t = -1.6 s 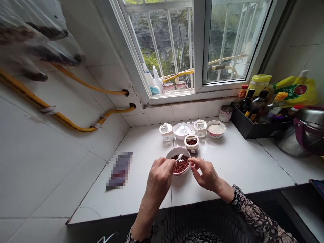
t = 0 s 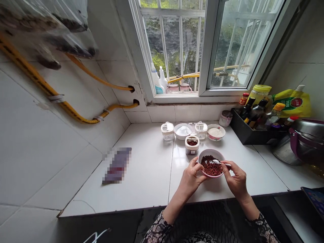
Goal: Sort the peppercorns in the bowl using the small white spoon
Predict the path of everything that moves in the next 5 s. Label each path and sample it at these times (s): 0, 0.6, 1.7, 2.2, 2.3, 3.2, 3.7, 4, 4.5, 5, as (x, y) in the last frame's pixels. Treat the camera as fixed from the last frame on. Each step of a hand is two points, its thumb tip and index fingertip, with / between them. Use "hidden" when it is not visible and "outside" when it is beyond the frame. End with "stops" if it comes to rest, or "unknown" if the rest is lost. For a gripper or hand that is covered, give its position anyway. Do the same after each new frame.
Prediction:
white bowl of red peppercorns: (212, 164) (213, 163) (197, 155) stops
small white spoon: (216, 161) (219, 162) (209, 157) (202, 151) (203, 151) (194, 146) (194, 145) (193, 147) (190, 152) (192, 151)
open flip-lid peppercorn jar: (192, 144) (192, 144) (178, 147) (172, 149) (172, 150) (172, 153) stops
left hand: (206, 177)/(205, 173) (202, 171)/(202, 160) (185, 151)/(170, 136) (179, 153)/(161, 138) (179, 153)/(161, 138) unknown
right hand: (222, 164)/(220, 163) (224, 163)/(220, 163) (213, 156)/(210, 157) (204, 150)/(202, 153) (205, 148)/(203, 152) (199, 142)/(197, 145) (199, 140)/(198, 142) (197, 142)/(195, 146) stops

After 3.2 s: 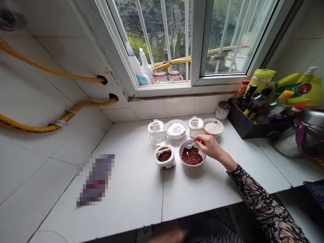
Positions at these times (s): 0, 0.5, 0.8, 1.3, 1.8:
small white spoon: (190, 146) (190, 145) (189, 148) (186, 153) (187, 152)

